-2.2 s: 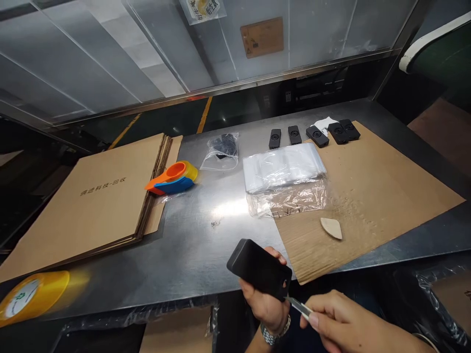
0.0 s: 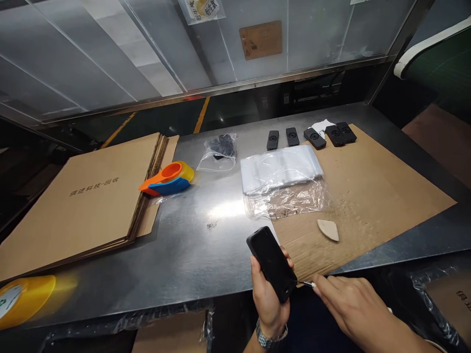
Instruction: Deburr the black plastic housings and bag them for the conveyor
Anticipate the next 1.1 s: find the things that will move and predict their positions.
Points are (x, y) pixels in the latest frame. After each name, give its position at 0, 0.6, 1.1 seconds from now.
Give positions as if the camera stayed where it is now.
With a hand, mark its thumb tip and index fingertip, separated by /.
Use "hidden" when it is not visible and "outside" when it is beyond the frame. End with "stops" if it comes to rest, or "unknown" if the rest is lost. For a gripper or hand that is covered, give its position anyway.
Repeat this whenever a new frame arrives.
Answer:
utility knife: (313, 285) (332, 314) (320, 300)
left hand: (254, 254)/(282, 252) (257, 262)/(283, 255) (263, 250)/(287, 248)
right hand: (319, 288)/(317, 294) (308, 295)/(314, 323) (300, 298)/(296, 300)

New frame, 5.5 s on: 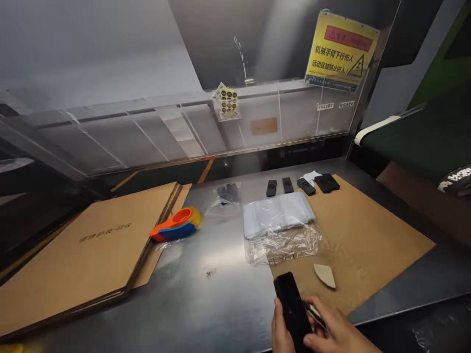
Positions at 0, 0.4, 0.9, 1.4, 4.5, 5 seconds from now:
black plastic housing: (294, 312) (308, 310) (298, 295) (300, 290) (294, 279) (294, 279)
utility knife: (317, 317) (321, 287) (335, 286) (357, 246) (364, 254) (364, 254)
small clear plastic bag: hidden hidden hidden hidden (294, 229) (304, 246)
right hand: (312, 343)/(301, 309) (310, 292)/(315, 303) (318, 273)/(324, 292) (354, 247)/(350, 239) (299, 236)/(294, 237) (309, 244)/(309, 252)

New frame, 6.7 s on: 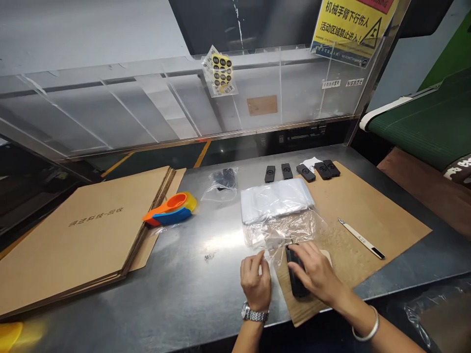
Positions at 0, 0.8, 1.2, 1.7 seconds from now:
black plastic housing: (297, 271) (311, 305) (315, 303) (307, 281)
small clear plastic bag: (274, 254) (299, 269) (291, 263) (298, 282)
left hand: (264, 261)/(267, 253) (282, 273)/(284, 266) (289, 287)/(293, 278) (310, 310)/(317, 302)
right hand: (291, 265)/(288, 259) (312, 307)/(313, 325) (319, 308)/(315, 314) (316, 294)/(311, 275)

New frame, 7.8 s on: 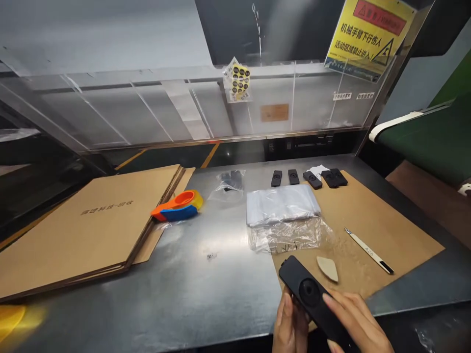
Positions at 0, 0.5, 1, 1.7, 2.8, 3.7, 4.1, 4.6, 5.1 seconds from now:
black plastic housing: (313, 296) (299, 314) (294, 334) outside hidden (296, 352) outside outside outside
beige wedge-shaped scraper: (327, 269) (327, 269) (327, 269) (323, 265) (301, 315) (302, 293) (319, 266) (325, 268) (325, 268)
left hand: (286, 293)/(295, 274) (276, 323)/(272, 292) outside/(286, 344) outside/(305, 332) unknown
right hand: (338, 334)/(328, 300) (330, 336)/(334, 286) (311, 315)/(304, 272) (325, 269)/(322, 257) (305, 332)/(296, 298) (306, 302)/(295, 281) (320, 273)/(316, 258) outside/(300, 348) outside

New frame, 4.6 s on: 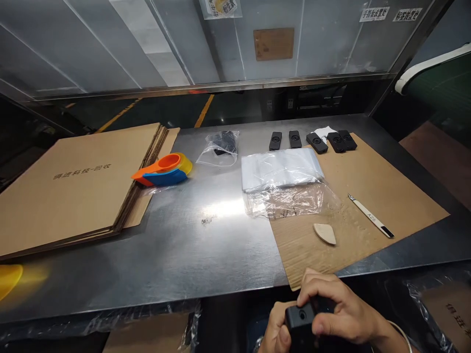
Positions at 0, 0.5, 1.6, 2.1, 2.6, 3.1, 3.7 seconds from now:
black plastic housing: (302, 326) (303, 329) (303, 315) (303, 314) (276, 292) (255, 274) (248, 278)
utility knife: (371, 216) (371, 216) (371, 216) (371, 216) (369, 211) (352, 248) (283, 324)
right hand: (315, 336)/(299, 311) (321, 348)/(314, 323) (315, 296)/(306, 285) (316, 297)/(311, 288) (356, 218)/(353, 216) (347, 239)/(345, 246) (282, 327)/outside

